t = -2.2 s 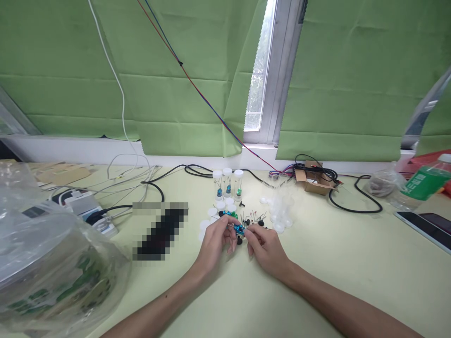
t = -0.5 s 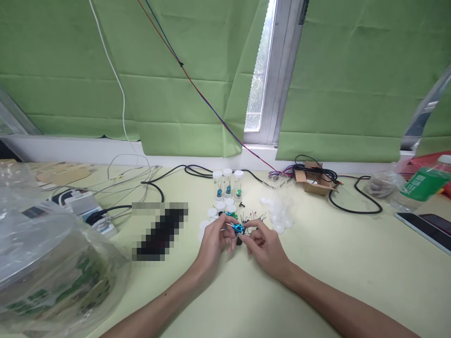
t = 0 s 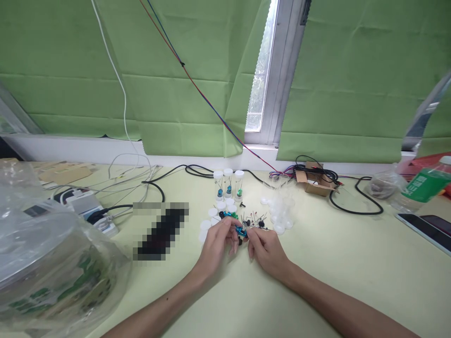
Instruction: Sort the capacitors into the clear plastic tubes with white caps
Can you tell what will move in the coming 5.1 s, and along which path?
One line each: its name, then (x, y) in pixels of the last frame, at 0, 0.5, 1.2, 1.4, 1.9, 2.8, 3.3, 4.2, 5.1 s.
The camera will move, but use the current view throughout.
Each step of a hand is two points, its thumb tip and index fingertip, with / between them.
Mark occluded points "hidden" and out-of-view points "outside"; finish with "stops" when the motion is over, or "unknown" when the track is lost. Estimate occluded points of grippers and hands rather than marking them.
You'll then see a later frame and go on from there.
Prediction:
blue disc capacitors with wire leads: (241, 232) (240, 229) (240, 229) (239, 231) (239, 231) (243, 233) (243, 233) (243, 235) (247, 250)
left hand: (231, 219)/(243, 226) (228, 216)/(239, 224) (229, 217)/(241, 226) (230, 217)/(241, 227) (231, 217)/(239, 227) (243, 227)/(241, 232) (243, 227)/(245, 233) (245, 235)/(254, 238) (240, 225)/(245, 228)
right hand: (248, 229)/(251, 252) (242, 236)/(244, 231) (244, 235)/(245, 236) (244, 235)/(245, 238) (244, 236)/(247, 243) (244, 237)/(244, 243) (242, 239)/(244, 237) (257, 221)/(251, 219) (253, 233)/(253, 246)

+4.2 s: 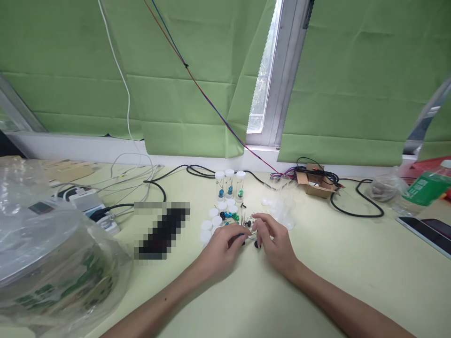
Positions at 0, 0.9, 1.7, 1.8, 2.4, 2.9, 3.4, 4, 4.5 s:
blue disc capacitors with wire leads: (245, 236) (248, 250) (246, 257) (246, 257) (246, 256) (245, 255) (253, 222) (251, 224) (247, 227)
clear plastic tube: hidden hidden hidden hidden (262, 195) (240, 199) (230, 225) (231, 231) (229, 234)
left hand: (246, 236)/(255, 239) (241, 225)/(246, 229) (261, 200)/(259, 185) (263, 200)/(260, 184) (265, 197)/(264, 185) (251, 199)/(247, 183) (225, 228)/(234, 214) (226, 233)/(239, 221) (229, 237)/(241, 223)
right hand: (258, 221)/(252, 219) (254, 233)/(255, 246) (246, 241)/(249, 251) (247, 239)/(250, 251) (246, 240)/(251, 251) (248, 238)/(252, 249) (267, 222)/(263, 225) (270, 224)/(265, 225) (268, 216)/(267, 224)

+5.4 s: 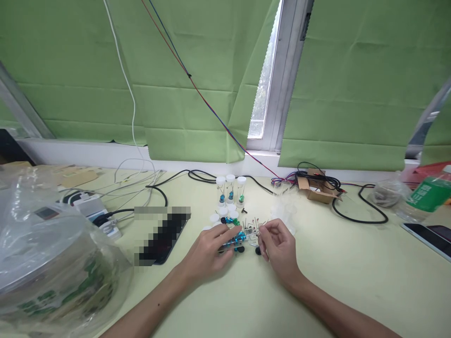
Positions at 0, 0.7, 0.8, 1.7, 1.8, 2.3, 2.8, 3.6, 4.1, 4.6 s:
blue disc capacitors with wire leads: (242, 236) (241, 236) (241, 236) (241, 235) (241, 235) (239, 236) (238, 237) (230, 243) (227, 246) (226, 249)
right hand: (261, 226)/(265, 234) (258, 228)/(262, 237) (258, 228)/(261, 237) (263, 225)/(263, 235) (263, 225)/(264, 236) (260, 227)/(263, 240) (256, 228)/(260, 242) (253, 233)/(244, 237) (250, 238)/(251, 245) (248, 241)/(254, 248)

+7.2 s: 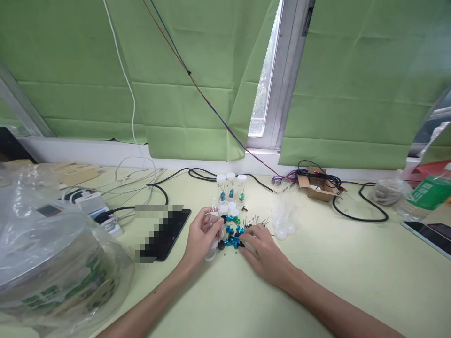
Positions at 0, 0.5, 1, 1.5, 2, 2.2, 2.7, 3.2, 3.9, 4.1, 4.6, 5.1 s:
blue disc capacitors with wire leads: hidden hidden hidden hidden hidden (213, 232) (220, 241) (223, 245) (215, 236) stops
clear plastic tube: (214, 222) (217, 223) (215, 222) (213, 222) (213, 222) (213, 225) (222, 232) (226, 237) (218, 228) stops
white plastic cap: (210, 254) (213, 257) (216, 260) (226, 267) (234, 267) (235, 263) (241, 242) (241, 243) (231, 228) stops
left hand: (225, 217)/(218, 212) (230, 223)/(224, 217) (227, 220)/(221, 214) (223, 219)/(218, 214) (225, 219)/(220, 214) (227, 220)/(221, 216) (238, 232)/(234, 228) (238, 237)/(239, 231) (229, 225)/(226, 225) stops
right hand: (243, 248)/(237, 243) (231, 275)/(221, 269) (231, 277)/(214, 275) (230, 283)/(220, 267) (230, 279)/(228, 268) (234, 270)/(230, 264) (243, 249)/(240, 233) (242, 250)/(238, 238) (253, 234)/(247, 234) (250, 237)/(245, 237) (253, 235)/(248, 239) (253, 237)/(252, 244)

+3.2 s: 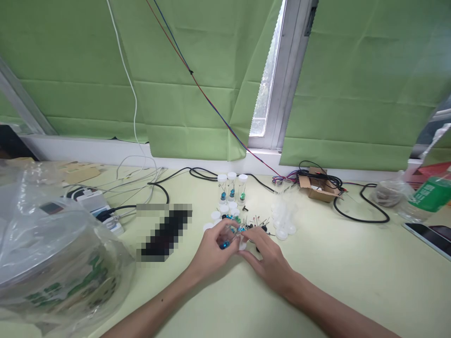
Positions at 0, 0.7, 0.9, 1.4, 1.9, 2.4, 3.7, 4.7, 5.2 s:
blue disc capacitors with wire leads: (224, 244) (217, 236) (217, 236) (216, 236) (216, 236) (218, 238) (221, 241) (227, 245) (229, 250)
clear plastic tube: (228, 237) (219, 227) (219, 227) (218, 227) (218, 228) (220, 229) (224, 232) (231, 239) (234, 244)
white plastic cap: (242, 242) (232, 228) (232, 228) (232, 228) (232, 228) (233, 230) (235, 234) (235, 238) (239, 243)
small dark capacitor with wire leads: hidden hidden hidden hidden hidden hidden (251, 229) (261, 232) (253, 235)
left hand: (239, 237)/(240, 231) (230, 225)/(227, 225) (230, 224)/(227, 225) (230, 225)/(227, 224) (230, 226)/(227, 225) (232, 228)/(230, 227) (235, 230)/(232, 229) (233, 243)/(239, 240) (235, 250)/(243, 244)
right hand: (243, 250)/(239, 238) (254, 234)/(248, 234) (251, 236)/(246, 237) (254, 235)/(249, 239) (254, 237)/(253, 244) (254, 235)/(253, 242) (254, 227)/(253, 235) (276, 229)/(272, 230) (266, 233)/(262, 236)

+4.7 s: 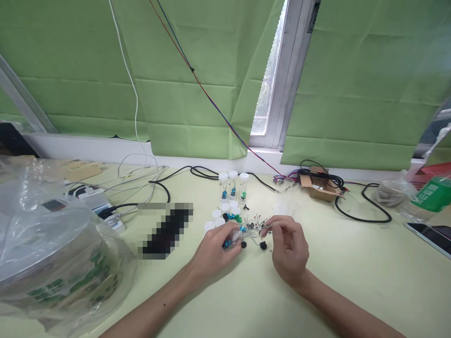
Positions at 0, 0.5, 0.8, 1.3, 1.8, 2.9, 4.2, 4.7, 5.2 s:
clear plastic tube: (232, 238) (235, 243) (234, 240) (232, 237) (227, 231) (233, 235) (237, 244) (238, 253) (238, 256)
white plastic cap: (236, 237) (240, 242) (240, 241) (244, 241) (243, 237) (251, 228) (255, 233) (262, 250) (263, 251)
small dark capacitor with wire leads: (263, 231) (254, 233) (248, 234) hidden hidden hidden hidden hidden hidden
left hand: (234, 242)/(240, 238) (236, 248)/(244, 242) (237, 246)/(243, 241) (240, 238)/(241, 238) (242, 229)/(239, 229) (243, 236)/(241, 232) (237, 249)/(246, 242) (238, 258)/(252, 246) (239, 258)/(253, 245)
right hand: (278, 228)/(274, 229) (268, 232)/(263, 234) (263, 232)/(258, 233) (263, 231)/(258, 227) (245, 245)/(243, 230) (252, 236)/(256, 221) (258, 237)/(248, 227) (252, 247)/(246, 242) (250, 248)/(248, 243)

